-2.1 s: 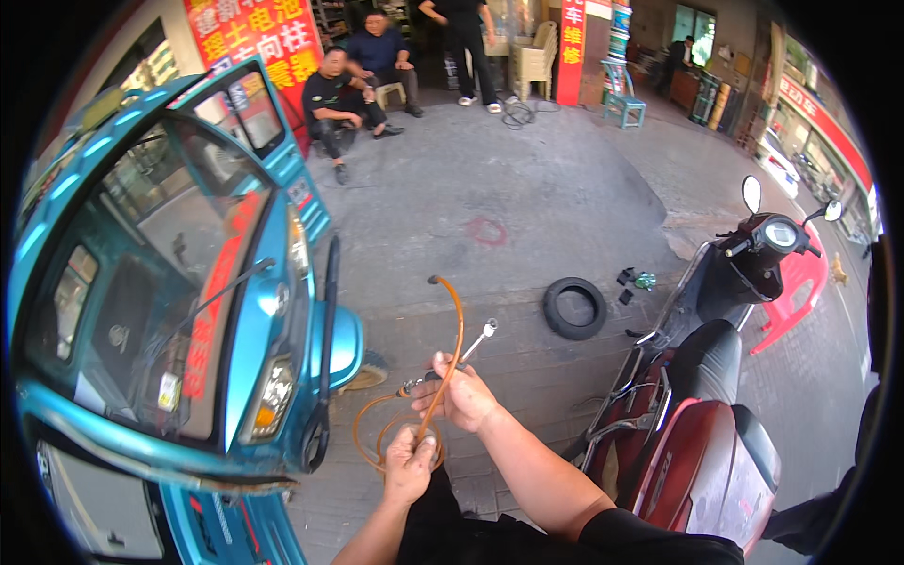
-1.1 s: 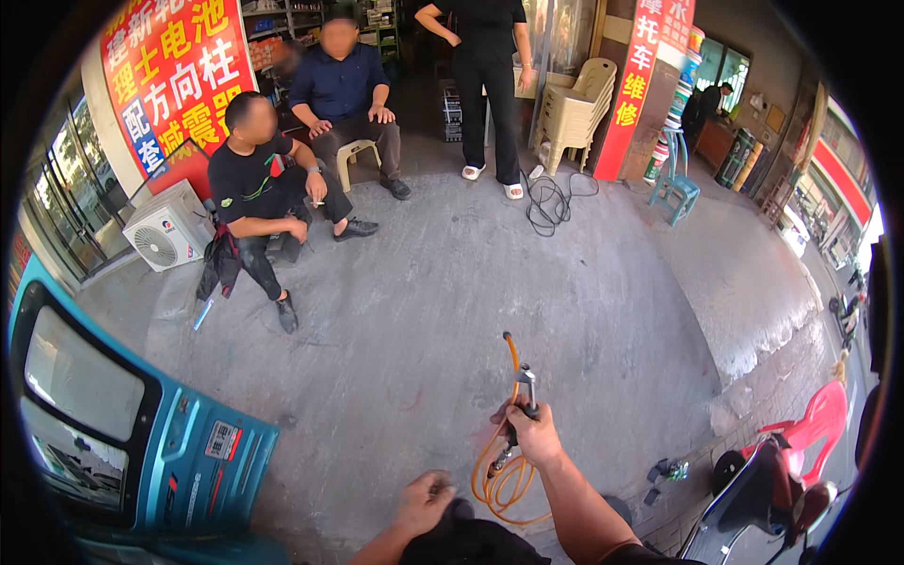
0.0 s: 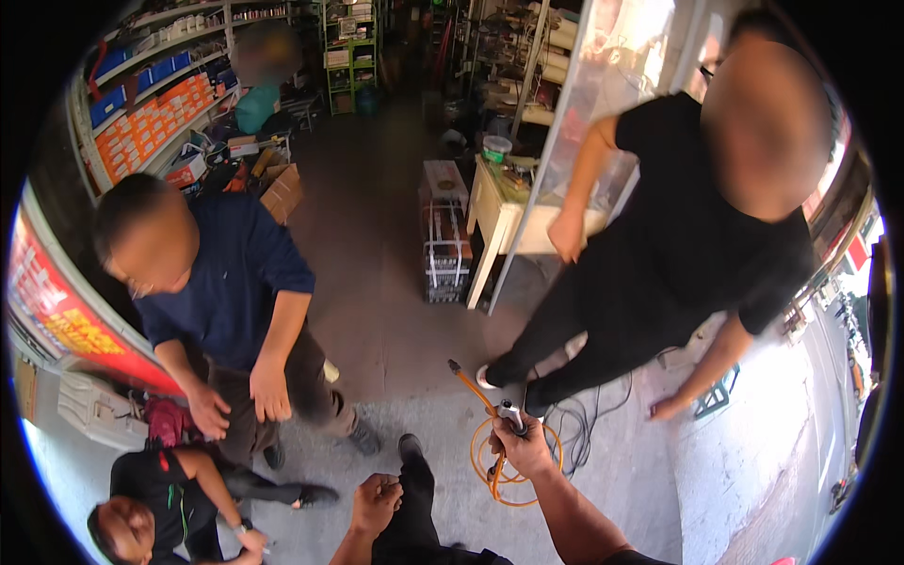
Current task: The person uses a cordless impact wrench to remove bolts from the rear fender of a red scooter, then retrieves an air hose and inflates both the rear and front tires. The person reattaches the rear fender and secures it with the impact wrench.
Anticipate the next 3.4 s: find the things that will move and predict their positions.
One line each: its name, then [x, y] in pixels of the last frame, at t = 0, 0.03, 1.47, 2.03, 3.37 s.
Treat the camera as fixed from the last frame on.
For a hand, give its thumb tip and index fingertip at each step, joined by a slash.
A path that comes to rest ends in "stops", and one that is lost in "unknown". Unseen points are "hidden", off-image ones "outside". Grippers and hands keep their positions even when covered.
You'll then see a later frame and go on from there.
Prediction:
air ratchet with coiled orange hose: [508, 452] [505, 438] [412, 105] [440, 91] [449, 90]
blue air hose with orange inflator nozzle: hidden hidden [511, 42] [511, 42] [522, 24]
left hand: [400, 495]/[400, 494] [400, 475]/[400, 474] [357, 101]/[357, 104] [427, 46]/[428, 47] outside
right hand: [495, 433]/[491, 435] [493, 412]/[489, 414] [424, 95]/[422, 97] [454, 85]/[452, 87] [448, 91]/[444, 90]

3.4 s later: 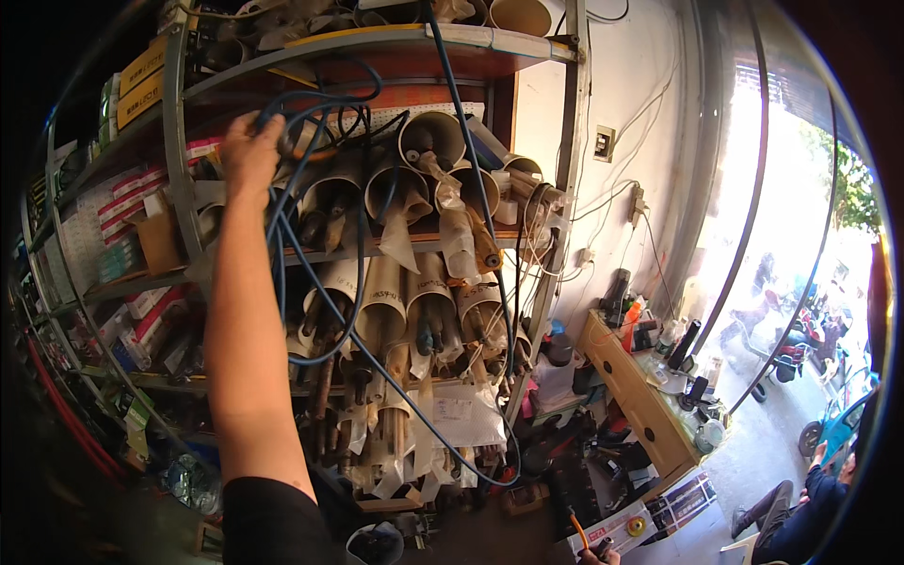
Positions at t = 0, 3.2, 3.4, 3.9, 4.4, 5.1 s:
air ratchet with coiled orange hose: [590, 545] [808, 467] [818, 437] [834, 386] [827, 369] [824, 386]
blue air hose with orange inflator nozzle: [304, 226] [808, 420] [792, 444] [796, 405] [814, 398] [786, 373]
right hand: [586, 548]/[587, 556] [833, 428]/[828, 432] [842, 402]/[838, 405] [840, 369]/[840, 369] [825, 363]/[825, 362] [824, 381]/[823, 382]

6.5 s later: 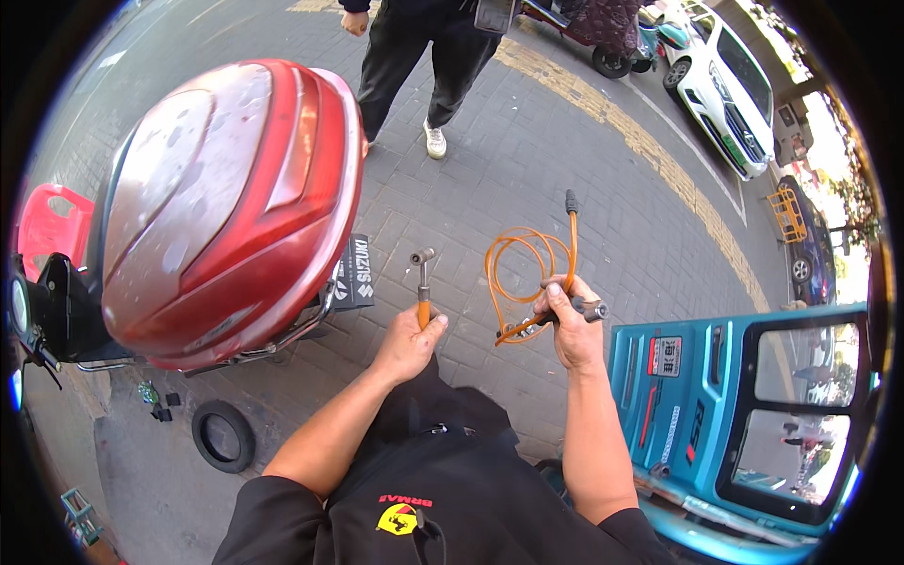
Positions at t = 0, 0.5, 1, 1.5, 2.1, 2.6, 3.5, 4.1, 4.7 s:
air ratchet with coiled orange hose: [530, 297] [465, 170] [402, 98] [345, 86] [276, 133] [259, 183] [255, 146] [268, 164] [360, 147]
blue air hose with orange inflator nozzle: [424, 311] [431, 242] [406, 168] [373, 169] [286, 172] [254, 179] [235, 152] [316, 171] [403, 183]
left hand: [441, 316]/[435, 326] [445, 194]/[447, 204] [404, 126]/[409, 130] [360, 85]/[337, 96] [258, 144]/[264, 145] [268, 186]/[272, 187] [264, 143]/[266, 145] [277, 156]/[282, 162] [361, 134]/[370, 143]
right hand: [550, 284]/[544, 285] [446, 141]/[446, 147] [380, 92]/[386, 91] [311, 71]/[317, 74] [260, 78]/[264, 80] [186, 150]/[190, 149] [208, 151]/[210, 153] [230, 97]/[232, 98] [337, 115]/[337, 117]

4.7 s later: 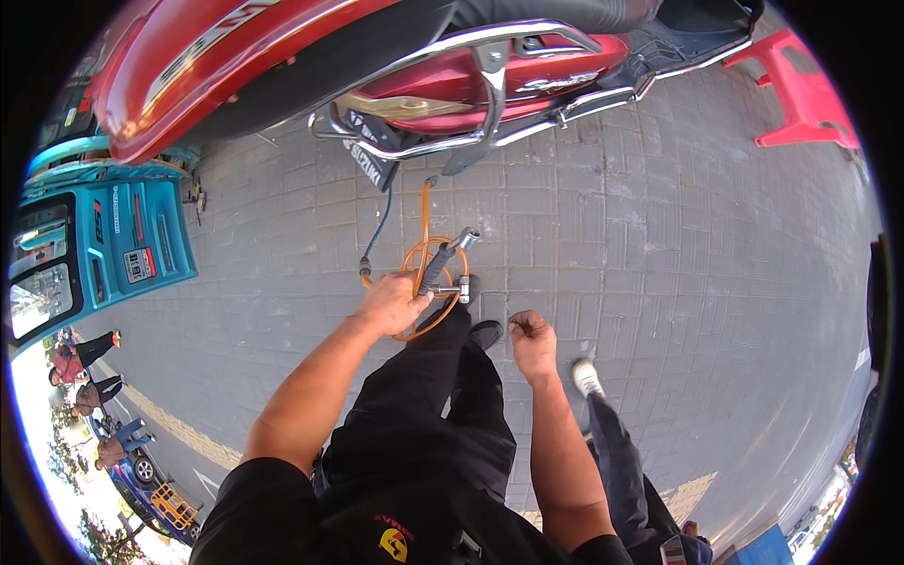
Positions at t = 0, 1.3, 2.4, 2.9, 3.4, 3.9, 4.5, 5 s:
air ratchet with coiled orange hose: [429, 280] [368, 284] [415, 289] [403, 284] [421, 274] stops
blue air hose with orange inflator nozzle: [367, 268] [351, 226] [472, 240] [472, 240] [476, 257] [487, 266] [473, 223] [465, 210]
left hand: [430, 295]/[417, 292] [371, 287]/[372, 288] [393, 273]/[398, 275] [400, 276]/[395, 271] [415, 151]/[386, 140] [424, 128]/[392, 111] [427, 122]/[409, 111] [436, 120]/[442, 118]
right hand: [513, 325]/[511, 322] [387, 263]/[384, 267] [479, 256]/[474, 252] [441, 264]/[442, 263] [553, 291]/[558, 302] [565, 301]/[567, 305] [499, 163]/[506, 153] [451, 126]/[449, 132]

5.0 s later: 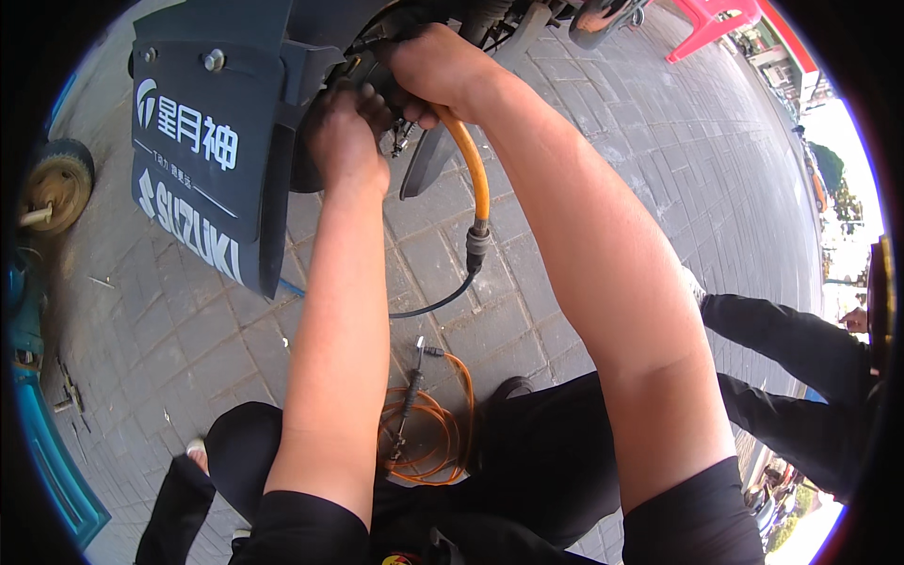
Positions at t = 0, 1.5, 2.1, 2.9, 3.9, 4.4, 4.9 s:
blue air hose with orange inflator nozzle: [476, 261] [477, 196] [474, 200] [472, 161] [492, 189] stops
black scooter rear wheel: [360, 99] [328, 120] stops
left hand: [345, 87]/[356, 83] [339, 66]/[351, 49] [349, 61]/[366, 41] [347, 79]/[361, 65] [370, 66]/[376, 52] [386, 71]/[379, 61] [348, 73]/[377, 46]
right hand: [393, 72]/[390, 90] [365, 62]/[375, 59] [361, 62]/[363, 62] [358, 60]/[356, 59] [350, 63]/[347, 59] [346, 72]/[349, 68] [350, 70]/[351, 69]

